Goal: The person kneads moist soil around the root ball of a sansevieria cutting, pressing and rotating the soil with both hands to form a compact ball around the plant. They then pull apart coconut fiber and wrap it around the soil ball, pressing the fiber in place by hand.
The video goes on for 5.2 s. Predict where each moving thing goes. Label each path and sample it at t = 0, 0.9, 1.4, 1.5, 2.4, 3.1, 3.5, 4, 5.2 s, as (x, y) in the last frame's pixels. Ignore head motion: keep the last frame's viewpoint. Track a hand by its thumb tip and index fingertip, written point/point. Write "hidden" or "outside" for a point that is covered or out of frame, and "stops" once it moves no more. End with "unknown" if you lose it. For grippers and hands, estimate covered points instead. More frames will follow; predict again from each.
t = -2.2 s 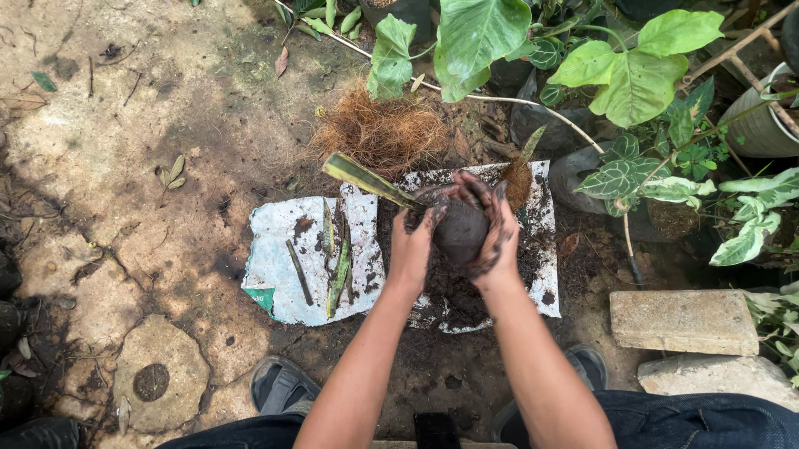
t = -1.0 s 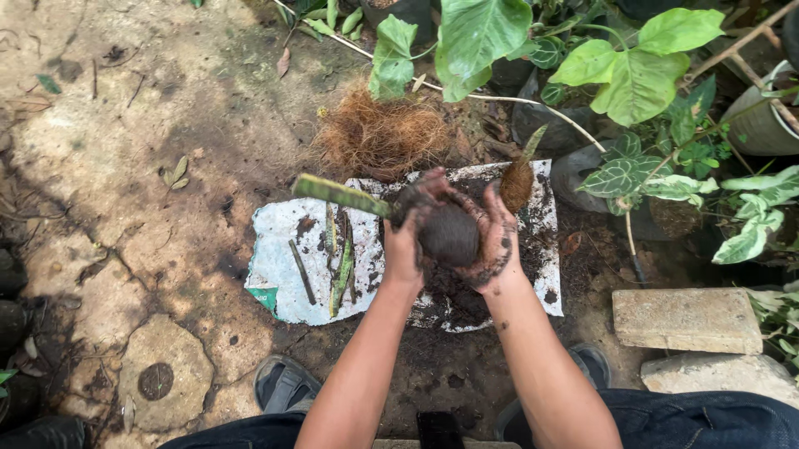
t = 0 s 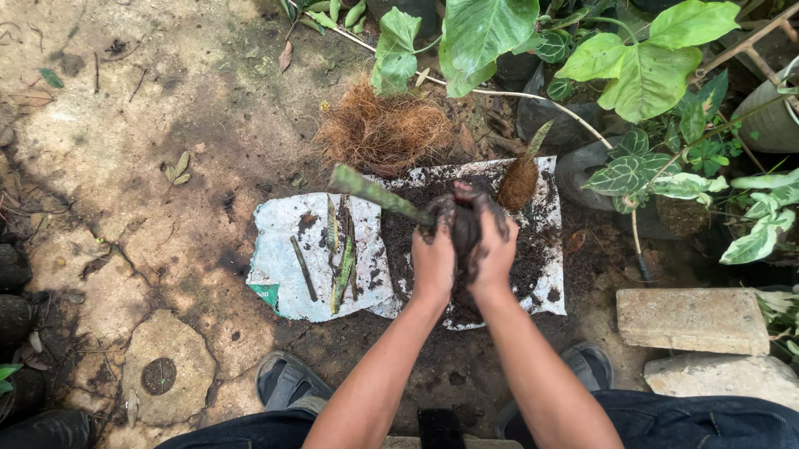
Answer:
soil ball with sansevieria cutting: (459, 231) (436, 227) (436, 230) (435, 233) (430, 237) (430, 231) (424, 224) (432, 228) (467, 236)
left hand: (446, 215)/(456, 212) (402, 199)/(401, 194) (405, 205)/(398, 201) (412, 206)/(411, 198) (412, 206)/(404, 206) (408, 199)/(423, 200) (395, 195)/(405, 194) (418, 200)/(429, 199) (449, 217)/(466, 212)
right hand: (483, 197)/(474, 196) (453, 209)/(454, 189) (478, 214)/(476, 199) (476, 214)/(476, 200) (486, 226)/(481, 191) (462, 220)/(466, 212) (491, 216)/(505, 207) (498, 216)/(509, 207) (495, 188)/(501, 181)

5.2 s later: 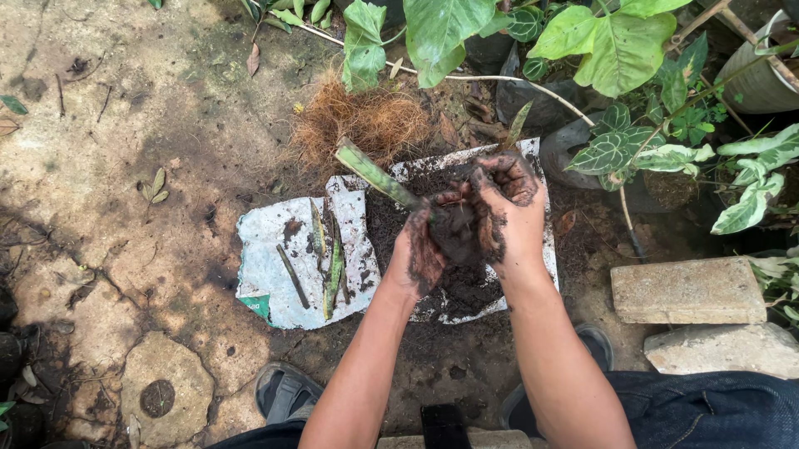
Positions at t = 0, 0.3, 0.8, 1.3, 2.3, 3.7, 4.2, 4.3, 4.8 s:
soil ball with sansevieria cutting: (452, 228) (443, 229) (419, 219) (408, 206) (339, 203) (385, 219) (401, 225) (407, 228) (431, 233)
left hand: (432, 211)/(449, 203) (432, 223)/(447, 216) (410, 194)/(417, 190) (380, 189)/(379, 188) (307, 194)/(320, 189) (350, 193)/(373, 194) (367, 197)/(392, 200) (373, 194)/(399, 202) (420, 211)/(425, 212)
right hand: (474, 178)/(480, 170) (449, 187)/(453, 179) (438, 214)/(442, 207) (452, 265)/(448, 254) (520, 195)/(522, 183) (561, 194)/(569, 191) (506, 199)/(508, 191) (485, 184)/(482, 174) (451, 204)/(437, 213)

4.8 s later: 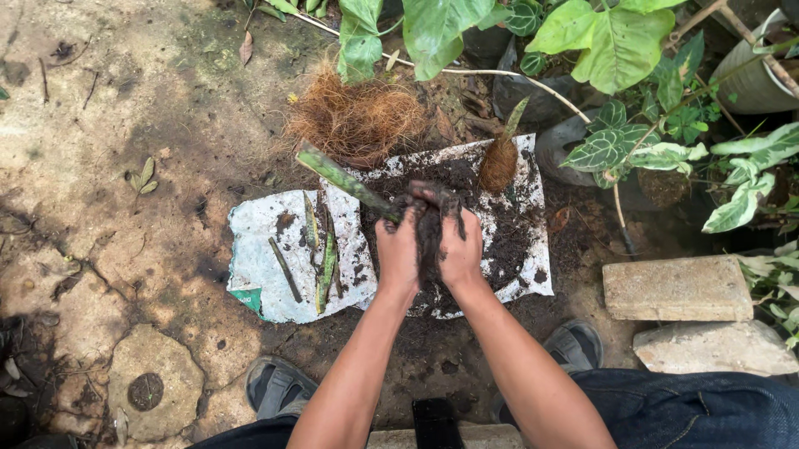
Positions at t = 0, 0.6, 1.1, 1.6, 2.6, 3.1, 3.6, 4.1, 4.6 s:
soil ball with sansevieria cutting: (426, 229) (453, 213) (440, 216) (438, 231) (431, 227) (435, 234) (415, 226) (430, 226) (451, 217)
left hand: (415, 207)/(420, 209) (427, 190)/(442, 191) (412, 196)/(429, 207) (422, 217)/(432, 207) (425, 206)/(434, 211) (421, 213)/(436, 226) (403, 183)/(405, 191) (424, 199)/(436, 204) (426, 194)/(423, 176)
right hand: (446, 201)/(432, 210) (494, 183)/(458, 175) (487, 194)/(451, 178) (453, 211)/(437, 218) (450, 200)/(439, 178) (451, 211)/(443, 200) (465, 165)/(431, 171) (435, 229)/(433, 199) (480, 162)/(442, 170)

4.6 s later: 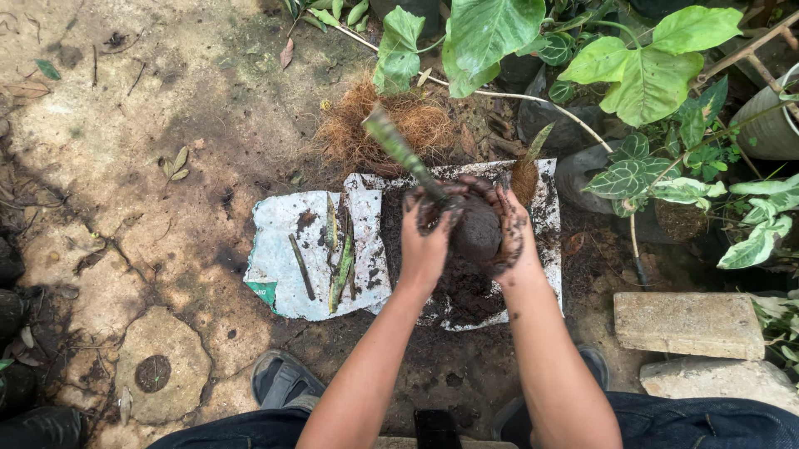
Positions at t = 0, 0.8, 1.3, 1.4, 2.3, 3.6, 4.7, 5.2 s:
soil ball with sansevieria cutting: (472, 229) (453, 241) (481, 216) (479, 213) (459, 241) (438, 244) (437, 227) (442, 244)
left hand: (451, 205)/(448, 188) (448, 219)/(455, 220) (460, 202)/(469, 188) (456, 199)/(470, 195) (444, 217)/(456, 221) (432, 215)/(438, 217) (402, 201)/(426, 199) (430, 221)/(442, 229)
right hand: (506, 179)/(467, 183) (465, 222)/(460, 205) (518, 191)/(486, 182) (522, 194)/(491, 182) (484, 216)/(463, 221) (451, 219)/(446, 203) (471, 205)/(449, 179) (459, 223)/(451, 210)

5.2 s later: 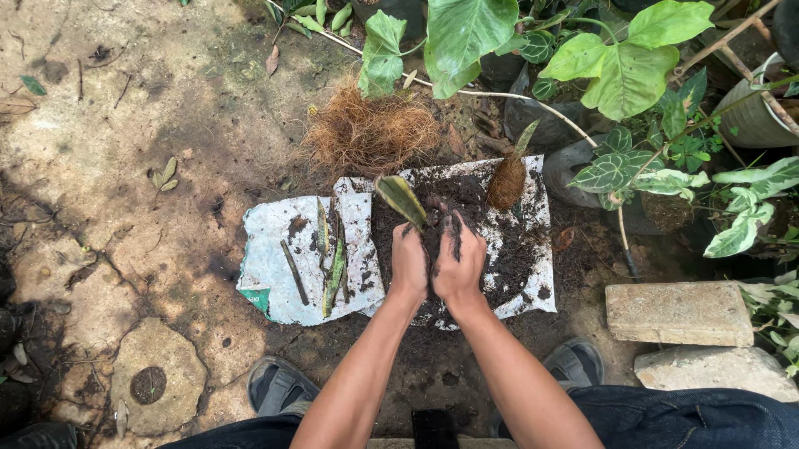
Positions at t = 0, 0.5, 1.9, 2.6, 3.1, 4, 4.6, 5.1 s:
soil ball with sansevieria cutting: (432, 243) (442, 242) (426, 240) (437, 229) (445, 242) (440, 240) (432, 224) (438, 236)
left hand: (419, 221)/(432, 228) (448, 208)/(444, 213) (403, 199)/(413, 213) (405, 202)/(422, 206) (422, 208)/(432, 211) (422, 211)/(434, 206) (401, 197)/(419, 193) (420, 203)/(435, 208)
right hand: (447, 222)/(439, 209) (471, 197)/(442, 209) (443, 235)/(439, 223) (490, 174)/(446, 175) (446, 226)/(451, 204) (450, 236)/(443, 220) (491, 189)/(450, 172) (456, 224)/(446, 209)

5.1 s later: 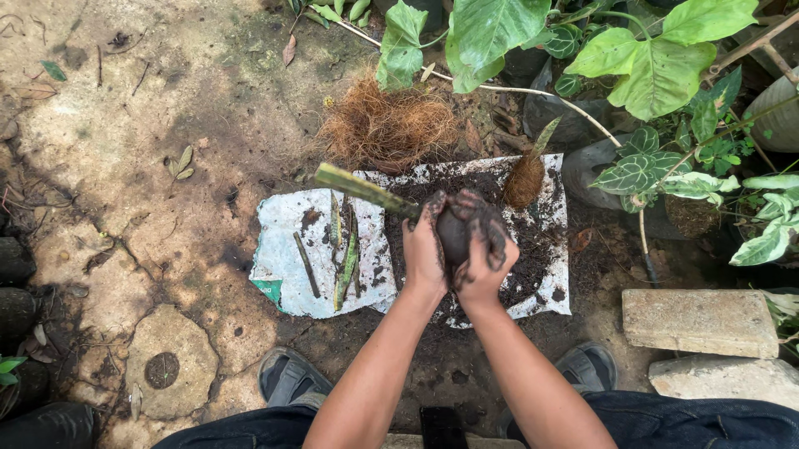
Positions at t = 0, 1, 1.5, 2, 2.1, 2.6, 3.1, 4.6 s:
soil ball with sansevieria cutting: (454, 233) (454, 240) (453, 234) (447, 236) (442, 233) (442, 241) (474, 215) (462, 228)
left hand: (436, 198)/(452, 205) (426, 207)/(436, 205) (419, 208)/(436, 213) (416, 208)/(431, 205) (403, 195)/(424, 199) (411, 199)/(427, 209) (460, 200)/(461, 182) (439, 199)/(458, 211)
right hand: (474, 221)/(463, 206) (497, 209)/(458, 196) (486, 186)/(452, 191) (472, 195)/(447, 194) (482, 196)/(451, 193) (453, 238)/(447, 221) (543, 163)/(485, 162) (511, 197)/(468, 182)

